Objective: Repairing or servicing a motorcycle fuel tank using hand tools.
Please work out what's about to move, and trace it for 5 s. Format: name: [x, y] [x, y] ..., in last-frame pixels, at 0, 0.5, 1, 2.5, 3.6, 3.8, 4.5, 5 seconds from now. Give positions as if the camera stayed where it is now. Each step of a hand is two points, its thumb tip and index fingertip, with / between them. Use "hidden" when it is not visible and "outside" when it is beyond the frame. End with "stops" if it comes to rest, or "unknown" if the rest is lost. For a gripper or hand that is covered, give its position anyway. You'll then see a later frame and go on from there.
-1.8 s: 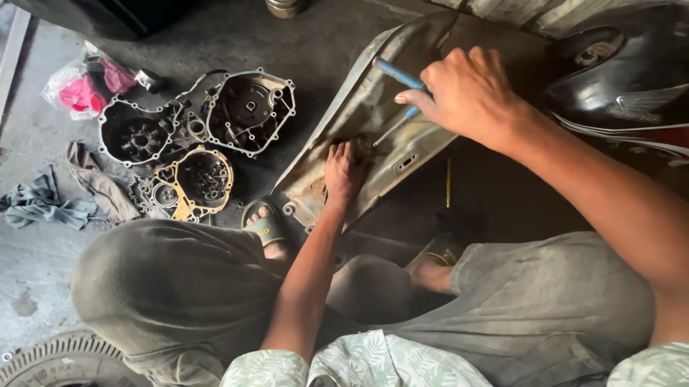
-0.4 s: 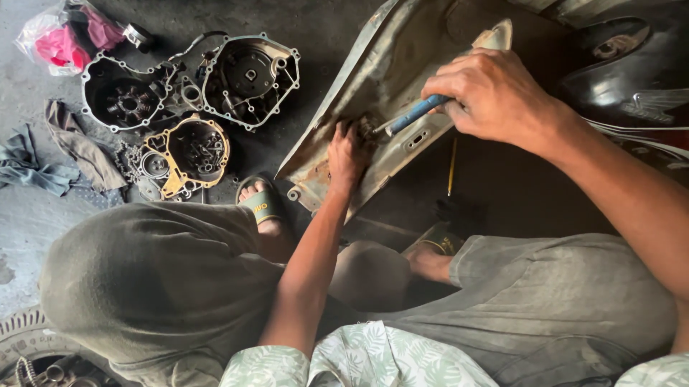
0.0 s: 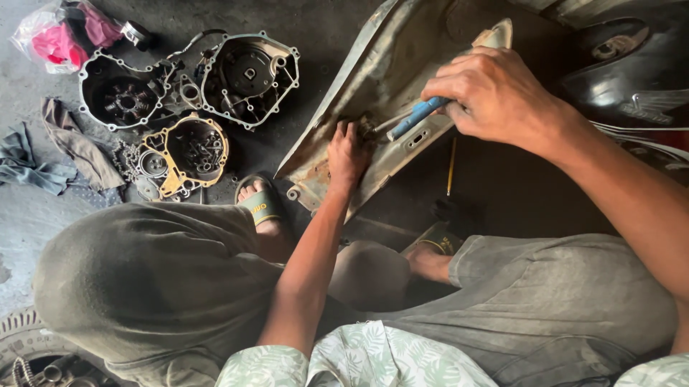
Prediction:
blue T-handle socket wrench: [415, 114] [427, 104] [476, 73] hidden [439, 69] stops
metal motorcycle fuel tank: [393, 91] [398, 89] [404, 90] [406, 97] [399, 101] [397, 103] [396, 105] [398, 110]
left hand: [372, 142]/[359, 122] [372, 145]/[362, 126] [372, 147]/[358, 126] [368, 161]/[355, 135] [361, 164]/[351, 134] [364, 165]/[353, 137] [360, 162]/[351, 141] [360, 165]/[352, 146]
right hand: [450, 105]/[431, 97] [463, 98]/[447, 88] [507, 40]/[513, 39] unknown

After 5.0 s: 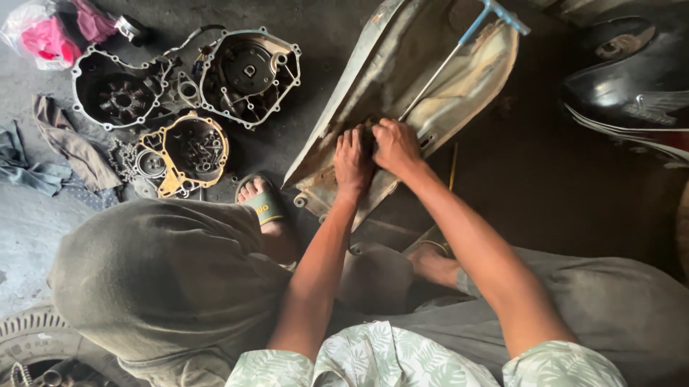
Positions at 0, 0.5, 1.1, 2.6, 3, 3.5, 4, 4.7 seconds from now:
metal motorcycle fuel tank: [411, 86] [413, 87] [411, 83] [421, 81] [419, 87] [428, 90] stops
small metal bolt: hidden hidden [380, 117] [402, 109] [398, 116] [399, 114] [394, 109] [392, 113]
left hand: [368, 144]/[361, 123] [365, 142]/[358, 122] [367, 140]/[356, 119] [380, 148]/[365, 113] [379, 144]/[365, 115] [378, 140]/[366, 104] [374, 147]/[367, 120] [379, 143]/[367, 130]
right hand: [379, 146]/[377, 135] [377, 144]/[379, 134] [382, 119]/[377, 113] [401, 104]/[405, 102] [400, 115]/[399, 108] [406, 120]/[398, 106] [401, 108]/[402, 100] [401, 112]/[401, 102]

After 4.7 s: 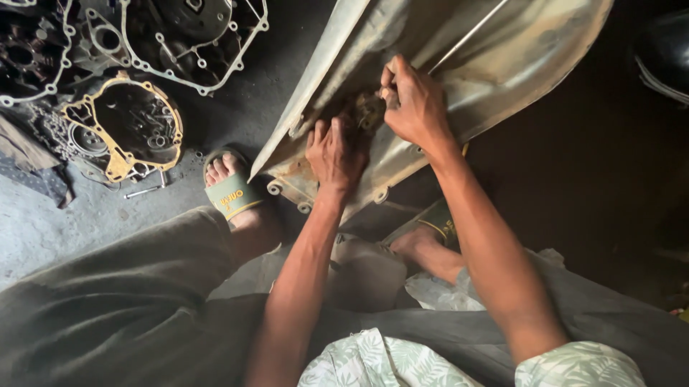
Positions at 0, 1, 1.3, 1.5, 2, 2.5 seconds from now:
metal motorcycle fuel tank: [431, 58] [414, 75] stops
small metal bolt: [380, 94] [368, 125] [364, 122] [365, 126] [369, 126] [371, 123]
right hand: [391, 90]/[390, 78] [372, 127]/[370, 119] [368, 122]/[373, 111] [366, 128]/[373, 116] [365, 130]/[372, 122] [381, 122]/[376, 117]

